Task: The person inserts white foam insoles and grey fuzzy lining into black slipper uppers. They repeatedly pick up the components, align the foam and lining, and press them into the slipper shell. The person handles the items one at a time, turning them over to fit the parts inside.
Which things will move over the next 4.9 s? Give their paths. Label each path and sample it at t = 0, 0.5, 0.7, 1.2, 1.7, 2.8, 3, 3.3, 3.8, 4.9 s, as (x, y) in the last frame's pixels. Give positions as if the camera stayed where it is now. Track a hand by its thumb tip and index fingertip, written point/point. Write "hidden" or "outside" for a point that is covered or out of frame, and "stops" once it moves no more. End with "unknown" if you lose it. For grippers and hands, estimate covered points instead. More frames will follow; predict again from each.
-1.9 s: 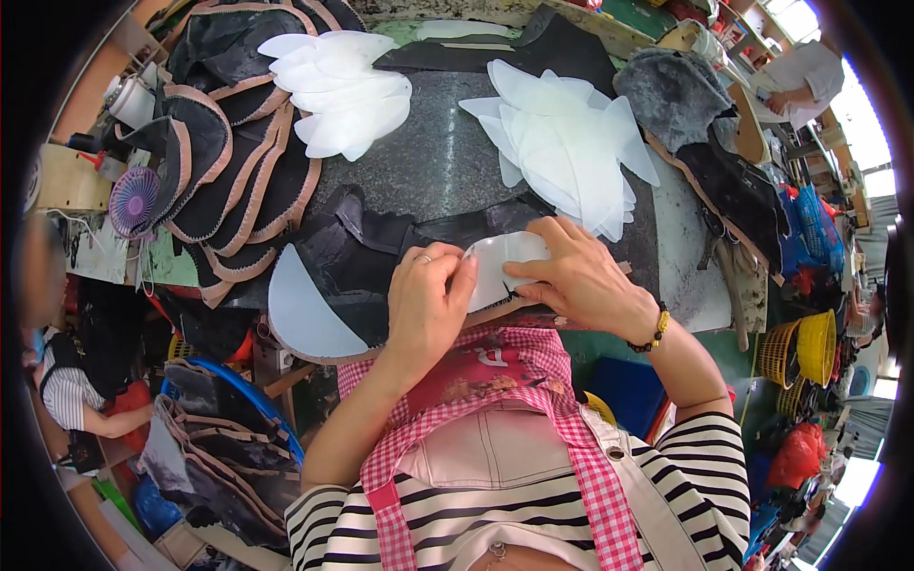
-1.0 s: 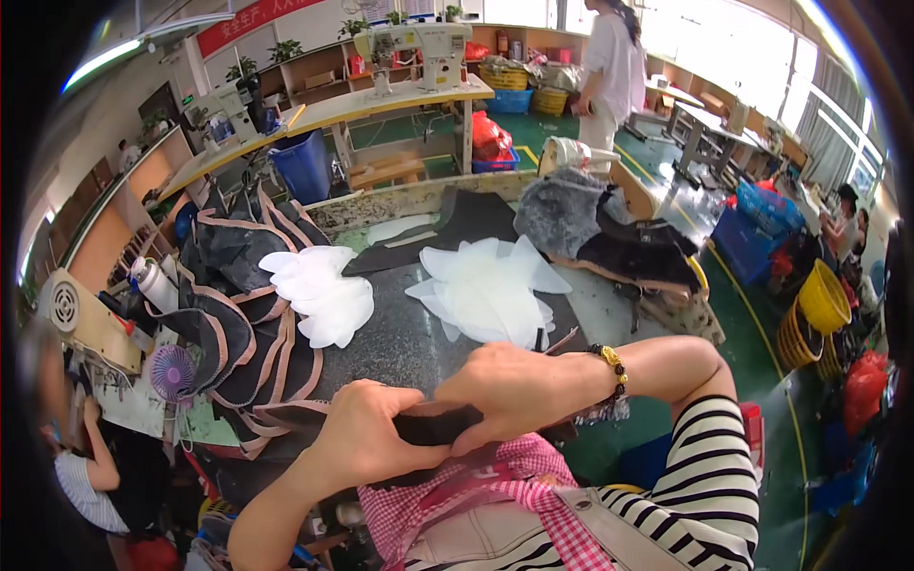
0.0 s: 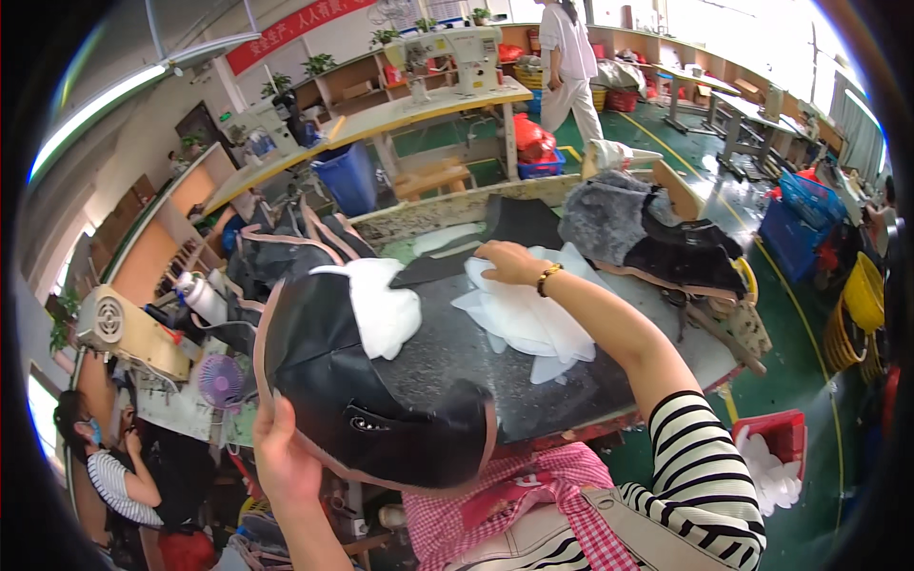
black slipper upper with tan edging: (364, 407) (333, 441) (322, 450) (298, 425) (428, 378) (501, 417) (501, 417) (515, 417) (495, 420) (461, 506)
grey and black fuzzy lining: (500, 231) (501, 235) (514, 223) (576, 272) (594, 371) hidden hidden hidden (544, 315) (493, 373)
left hand: (281, 402)/(291, 376) (281, 456)/(284, 433) (261, 469)/(259, 442) (245, 474)/(218, 431) (481, 435)/(448, 393) (431, 447)/(427, 448) (433, 446)/(426, 447) (434, 445)/(412, 441) (461, 419)/(457, 403) (436, 512)/(438, 493)
right hand: (486, 275)/(477, 255) (422, 277)/(426, 263) (458, 194)/(463, 193) (479, 307)/(461, 280) (495, 372)/(473, 338) (493, 402)/(515, 377) (490, 404)/(514, 376) (494, 403)/(512, 376) (503, 404)/(514, 377) (494, 488)/(489, 458)

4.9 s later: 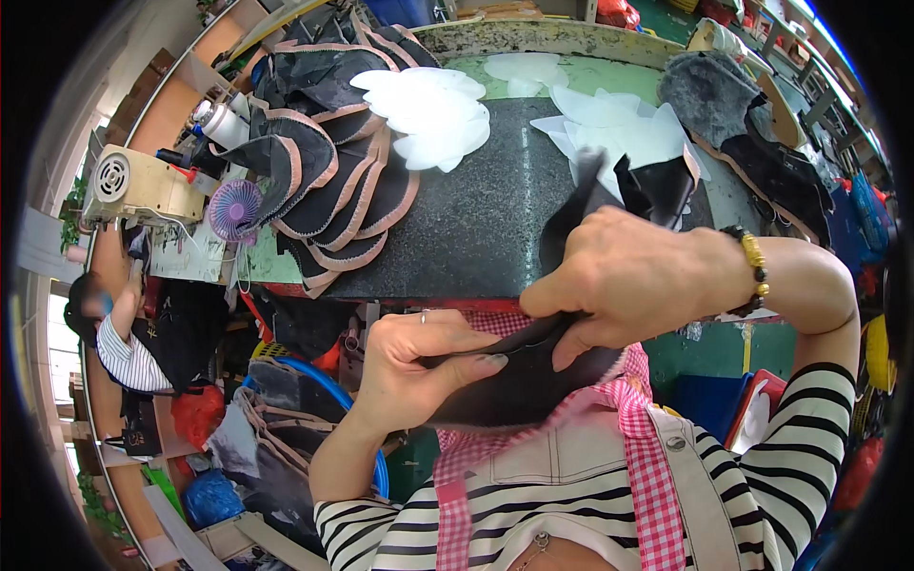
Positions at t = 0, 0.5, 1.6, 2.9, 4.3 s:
black slipper upper with tan edging: (528, 371) (554, 353) (535, 352) (514, 351) (528, 397)
grey and black fuzzy lining: (578, 207) (543, 204) (526, 222) (524, 185) hidden
left hand: (493, 376)/(503, 348) (519, 353)/(507, 329) (513, 315)/(506, 305) (501, 322)/(504, 270) (516, 358)/(521, 326)
right hand: (575, 354)/(574, 311) (570, 326)/(582, 283) (565, 270)/(541, 208) (557, 247)/(540, 213) (543, 324)/(548, 287)

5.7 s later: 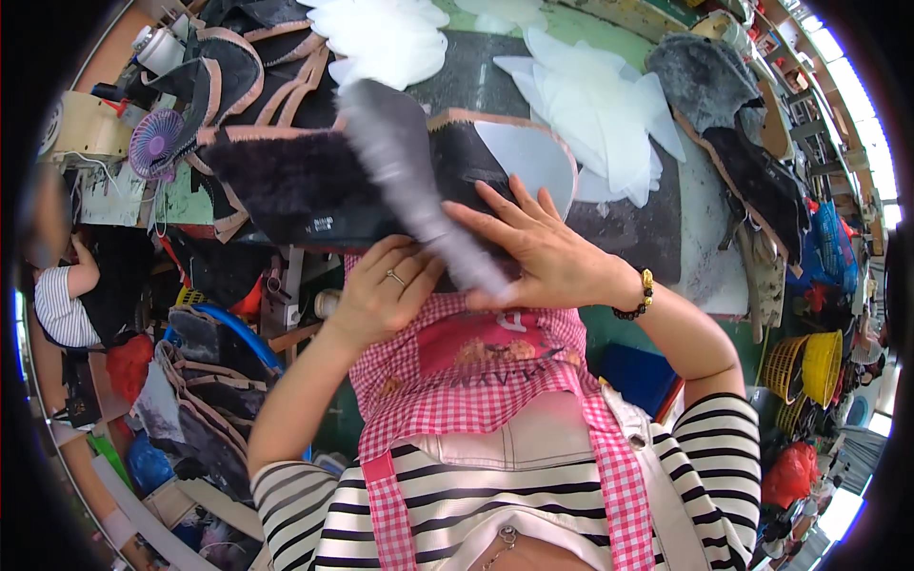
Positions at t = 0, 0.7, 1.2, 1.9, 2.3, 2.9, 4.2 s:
black slipper upper with tan edging: (464, 164) (412, 232) (395, 236) (404, 249) (401, 244) (399, 240) (536, 235)
grey and black fuzzy lining: (364, 171) (424, 175) (419, 181) (421, 180) (421, 176) (422, 180) (529, 173)
left hand: (420, 287)/(433, 263) (434, 275)/(445, 252) (409, 292)/(424, 265) (450, 297)/(461, 263) (445, 294)/(460, 264) (441, 292)/(451, 273) (407, 226)/(432, 201)
right hand: (477, 303)/(464, 216) (482, 258)/(472, 236) (484, 251)/(486, 227) (543, 224)/(541, 187) (534, 198)/(569, 186) (540, 182)/(564, 158) (579, 219)/(566, 180)

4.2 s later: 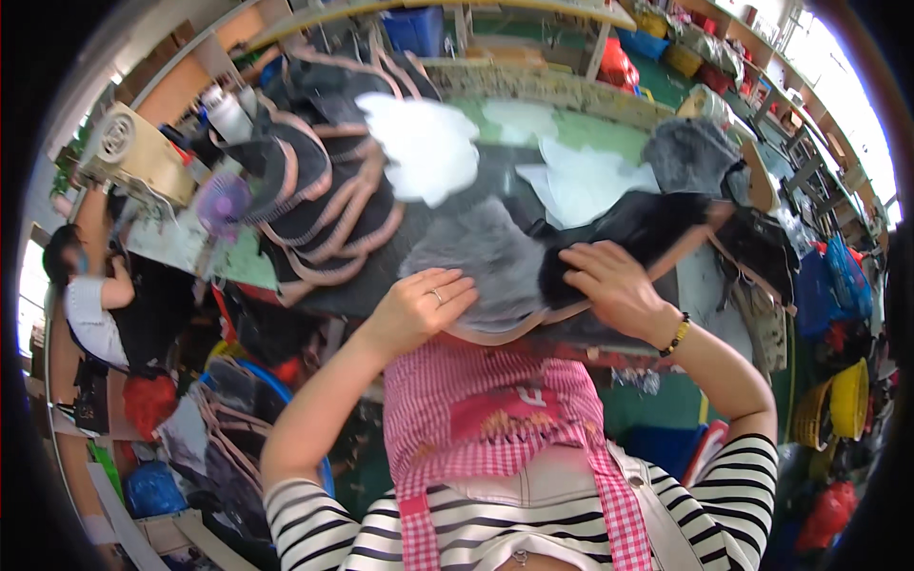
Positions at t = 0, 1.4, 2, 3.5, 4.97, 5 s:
black slipper upper with tan edging: (550, 314) (512, 305) (505, 320) (643, 294) (454, 159) (441, 144)
grey and black fuzzy lining: (543, 264) (508, 238) (513, 253) (527, 266) hidden hidden
left hand: (447, 307)/(468, 287) (430, 329)/(434, 311) (412, 260)/(396, 257) (585, 304)/(597, 293) (399, 211)/(409, 172) (376, 174)/(390, 132)
right hand: (585, 300)/(572, 268) (547, 281)/(501, 261) (542, 292)/(486, 285) (672, 247)/(687, 263) (469, 64)/(455, 107) (521, 52)/(463, 85)

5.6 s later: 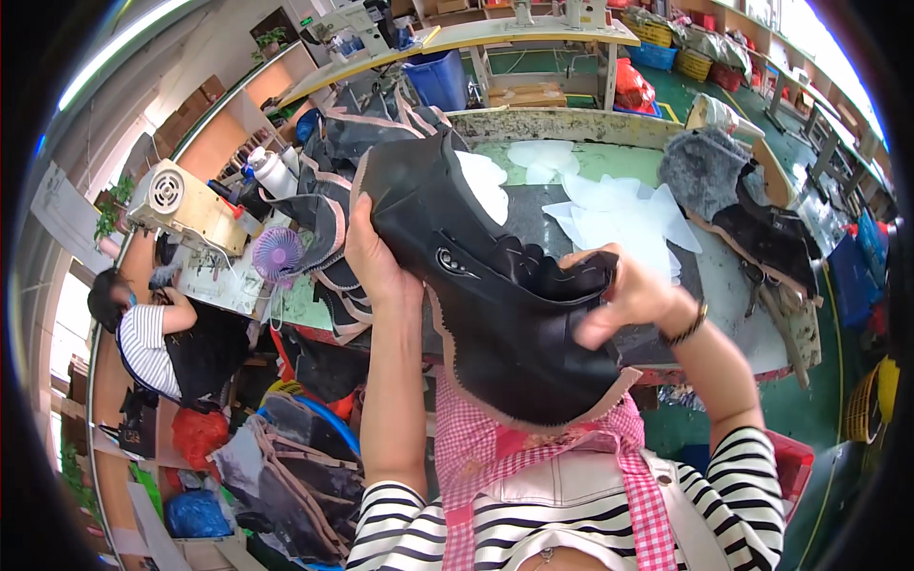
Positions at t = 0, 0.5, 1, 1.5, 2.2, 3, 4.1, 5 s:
black slipper upper with tan edging: (493, 300) (592, 364) (611, 368) (562, 282) (577, 344) (603, 380) (586, 411) (571, 300)
grey and black fuzzy lining: (543, 271) (507, 237) (475, 252) (496, 268) (527, 294) hidden hidden hidden
left hand: (363, 197)/(381, 182) (541, 331)/(518, 306) (536, 367)/(499, 350) (503, 307)/(470, 291) (524, 354)/(514, 316) (567, 365)/(566, 309) (604, 345)/(572, 313) (437, 150)/(463, 137)
right hand: (565, 330)/(542, 289) (586, 322)/(585, 292) (581, 321)/(592, 316) (635, 363)/(641, 276) (609, 329)/(603, 262) (598, 363)/(614, 301) (595, 376)/(622, 316) (733, 346)/(616, 275)

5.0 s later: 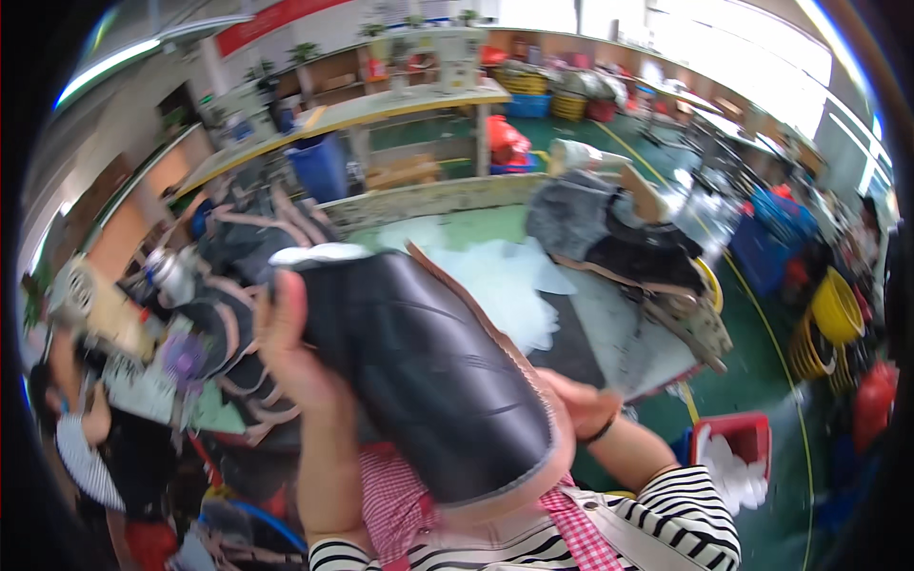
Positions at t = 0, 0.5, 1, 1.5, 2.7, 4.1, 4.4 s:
black slipper upper with tan edging: (428, 378) (631, 134) (513, 265) stops
grey and black fuzzy lining: hidden (632, 208) (557, 229) stops
black slipper upper with tan edging: (211, 328) (211, 328) (211, 328) (199, 292) (374, 328) (388, 351) (392, 373)
white half-moon foam piece: hidden hidden hidden (508, 306) (433, 225) (374, 425) (329, 425)
black slipper upper with tan edging: (243, 319) (243, 319) (243, 319) (223, 282) (259, 289) stops
left hand: (286, 266)/(309, 249) (393, 242)/(394, 223) (297, 344)/(272, 319) (169, 310)/(167, 297) (412, 363)/(399, 337) (319, 392)/(315, 368) (298, 387)/(288, 362)
right hand: (606, 382)/(480, 343) (632, 220)/(611, 189) (580, 279)/(570, 259) (551, 308)/(542, 293) (457, 246)/(453, 244) (429, 264)/(442, 232) (490, 294)/(483, 269)

